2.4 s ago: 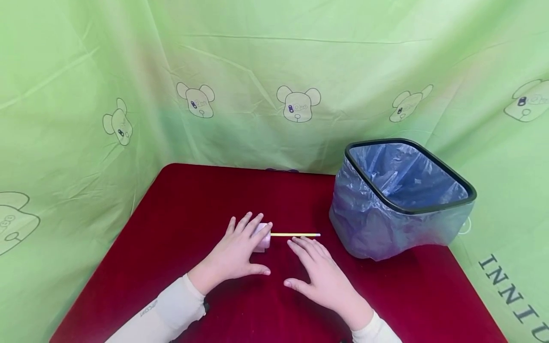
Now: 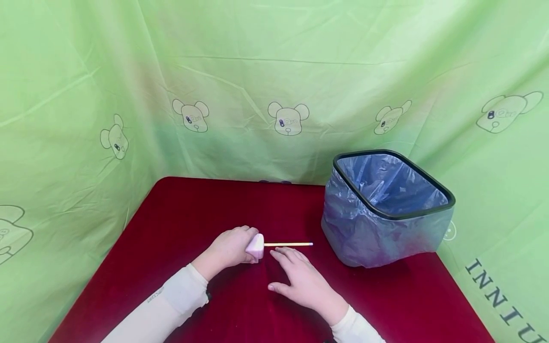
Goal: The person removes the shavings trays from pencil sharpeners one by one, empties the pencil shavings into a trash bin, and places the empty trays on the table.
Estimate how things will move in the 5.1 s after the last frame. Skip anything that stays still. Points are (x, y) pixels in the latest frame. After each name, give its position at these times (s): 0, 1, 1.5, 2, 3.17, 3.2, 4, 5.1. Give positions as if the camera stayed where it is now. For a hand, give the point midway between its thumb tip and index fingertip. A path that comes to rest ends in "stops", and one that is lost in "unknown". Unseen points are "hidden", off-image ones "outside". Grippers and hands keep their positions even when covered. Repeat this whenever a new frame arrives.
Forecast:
left hand: (261, 250) (263, 249) (264, 248) (265, 248) (270, 250) (270, 250) (271, 253) (272, 256)
right hand: (275, 271) (276, 269) (276, 267) (276, 263) (274, 255) (274, 255) (274, 258) (274, 260)

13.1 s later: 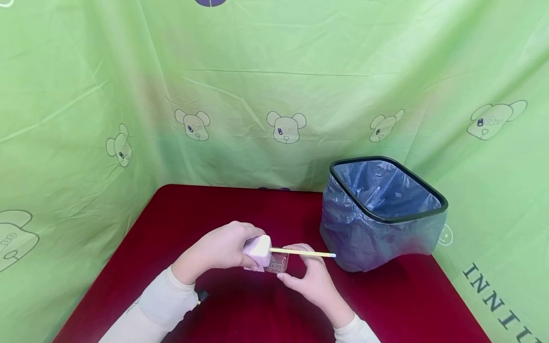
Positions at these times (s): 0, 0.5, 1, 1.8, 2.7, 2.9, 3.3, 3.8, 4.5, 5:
left hand: (266, 259) (266, 257) (265, 255) (262, 252) (262, 249) (262, 249) (261, 249) (260, 251) stops

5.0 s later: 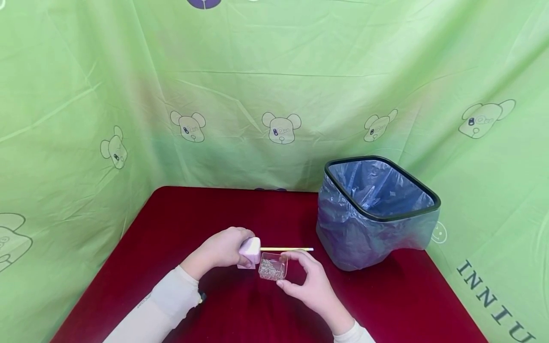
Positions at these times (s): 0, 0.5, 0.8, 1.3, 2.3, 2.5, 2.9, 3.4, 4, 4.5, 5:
clear plastic shavings tray: (273, 267) (273, 267) (274, 267) (274, 267) (275, 262) (278, 259) (282, 256) (288, 251) (292, 244) (297, 237) (303, 228)
right hand: (285, 271) (285, 270) (286, 272) (286, 271) (287, 267) (289, 264) (294, 261) (300, 256) (305, 249) (310, 243) (317, 234)

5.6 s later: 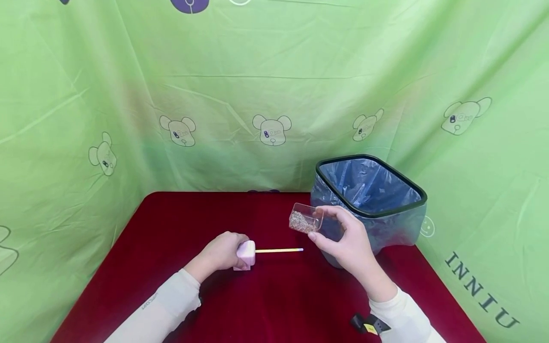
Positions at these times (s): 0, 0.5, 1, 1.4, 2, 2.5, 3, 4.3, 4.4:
clear plastic shavings tray: (305, 219) (310, 212) (316, 205) (320, 201) (326, 193) (334, 188) (341, 186) (358, 177) (359, 177)
right hand: (320, 225) (325, 218) (329, 210) (335, 206) (340, 198) (349, 194) (355, 190) (372, 181) (373, 181)

